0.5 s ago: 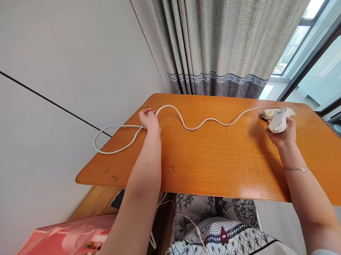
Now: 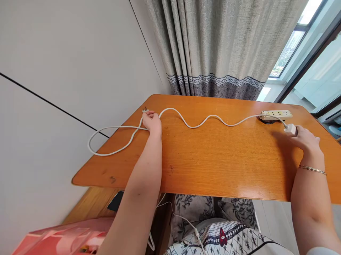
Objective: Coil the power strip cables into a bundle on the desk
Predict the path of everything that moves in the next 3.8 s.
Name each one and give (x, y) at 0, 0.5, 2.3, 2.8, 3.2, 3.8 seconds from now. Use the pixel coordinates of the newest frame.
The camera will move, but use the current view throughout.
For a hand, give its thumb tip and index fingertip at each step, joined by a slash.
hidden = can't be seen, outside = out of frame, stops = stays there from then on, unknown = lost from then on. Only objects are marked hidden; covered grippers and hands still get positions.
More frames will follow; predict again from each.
white power strip with white cable: (291, 130) (306, 137) (309, 145) stops
yellowed power strip with black cable: (276, 115) (276, 115) (339, 92) (323, 146) (315, 156) (307, 149)

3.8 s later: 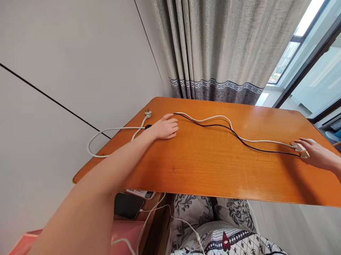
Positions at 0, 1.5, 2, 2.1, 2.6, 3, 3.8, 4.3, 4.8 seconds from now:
white power strip with white cable: (298, 147) (266, 143) (251, 143) (250, 143) (238, 142) (230, 145) (219, 134) (220, 133) (228, 133)
yellowed power strip with black cable: (303, 152) (276, 155) (267, 156) (262, 158) (246, 161) (230, 171) (202, 162) (206, 161) (216, 162)
left hand: (176, 132)/(176, 134) (217, 114)/(221, 110) (228, 128)/(239, 132) (233, 134)/(232, 138) (227, 147)/(224, 155) (216, 142)/(211, 148) (193, 120)/(194, 124) (197, 115)/(198, 123) (223, 103)/(229, 123)

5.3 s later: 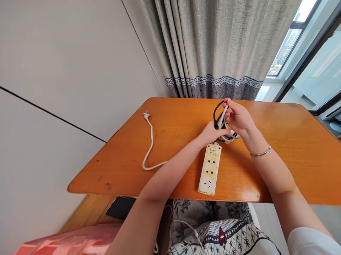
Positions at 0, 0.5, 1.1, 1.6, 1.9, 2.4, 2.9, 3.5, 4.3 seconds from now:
yellowed power strip with black cable: (210, 169) (208, 171) (205, 170) (205, 171) (204, 168) (203, 167) (203, 166) (205, 159) (205, 159)
left hand: (232, 133)/(226, 130) (224, 137)/(222, 137) (218, 135)/(218, 137) (218, 137)/(218, 138) (221, 134)/(218, 133) (220, 133)/(216, 132) (213, 128)/(207, 132) (209, 117)/(205, 123) (210, 124)/(210, 127)
right hand: (225, 98)/(225, 101) (224, 108)/(224, 105) (229, 116)/(224, 103) (224, 112)/(223, 117) (223, 115)/(223, 119) (222, 114)/(224, 114) (223, 115)/(219, 115) (220, 117)/(216, 118) (221, 122)/(221, 111)

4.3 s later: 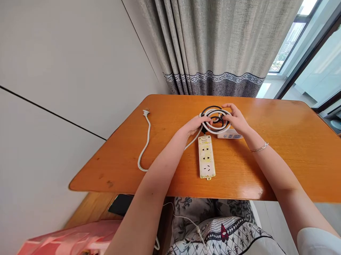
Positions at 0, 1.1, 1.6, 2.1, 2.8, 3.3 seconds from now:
yellowed power strip with black cable: (207, 157) (207, 154) (208, 158) (210, 160) (215, 163) (218, 170)
left hand: (211, 121)/(211, 124) (220, 124)/(216, 126) (225, 124)/(220, 125) (228, 123)/(224, 118) (239, 145)/(235, 104) (232, 145)/(232, 109)
right hand: (223, 119)/(222, 107) (220, 115)/(223, 104) (223, 108)/(222, 106) (222, 111)/(219, 107) (233, 99)/(230, 106) (246, 98)/(233, 104)

